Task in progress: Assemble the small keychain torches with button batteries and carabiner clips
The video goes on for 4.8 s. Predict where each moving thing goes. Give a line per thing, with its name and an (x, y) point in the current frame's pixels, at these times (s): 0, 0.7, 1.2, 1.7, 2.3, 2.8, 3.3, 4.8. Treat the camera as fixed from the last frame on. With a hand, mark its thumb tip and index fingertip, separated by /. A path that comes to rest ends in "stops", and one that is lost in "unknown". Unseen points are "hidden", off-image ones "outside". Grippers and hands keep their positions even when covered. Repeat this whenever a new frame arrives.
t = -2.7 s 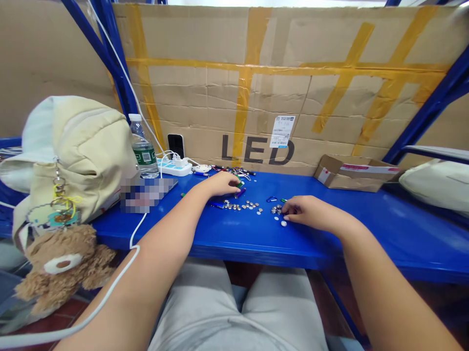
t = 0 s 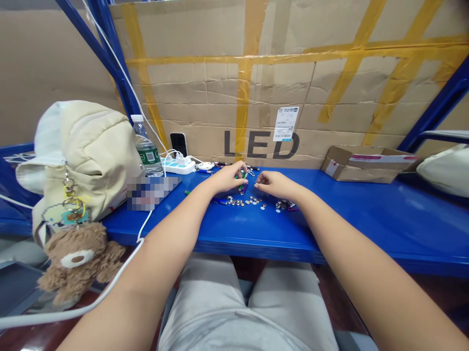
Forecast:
green keychain torch: (241, 186) (242, 171) (241, 171) (242, 170) (245, 174) (247, 172) (251, 178) (255, 170)
left hand: (247, 182)/(247, 174) (245, 165)/(242, 160) (244, 164)/(240, 160) (245, 164)/(241, 159) (248, 169)/(245, 162) (251, 179)/(252, 170) (251, 184)/(253, 179) (257, 174)/(262, 170)
right hand: (257, 185)/(258, 185) (248, 175)/(249, 173) (247, 178)/(247, 176) (249, 176)/(248, 173) (250, 175)/(251, 173) (254, 177)/(258, 176) (255, 181)/(259, 179) (261, 160)/(264, 177)

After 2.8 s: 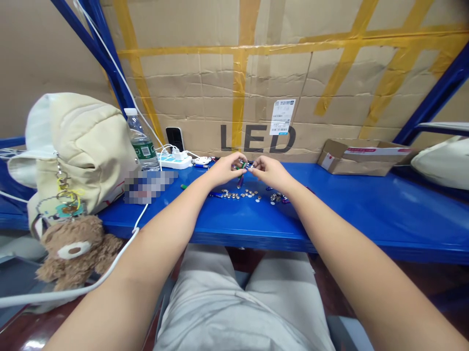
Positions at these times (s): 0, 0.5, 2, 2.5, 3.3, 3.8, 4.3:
green keychain torch: (243, 166) (246, 171) (250, 163) (253, 162) (242, 164) (239, 171) (247, 175)
left hand: (246, 172)/(247, 164) (246, 178)/(248, 172) (252, 167)/(257, 163) (254, 165)/(257, 162) (242, 169)/(243, 161) (244, 167)/(249, 162) (249, 169)/(256, 165)
right hand: (249, 170)/(254, 169) (250, 174)/(254, 172) (256, 153)/(259, 170) (256, 151)/(261, 170) (253, 161)/(255, 172) (251, 168)/(251, 169) (251, 166)/(249, 164)

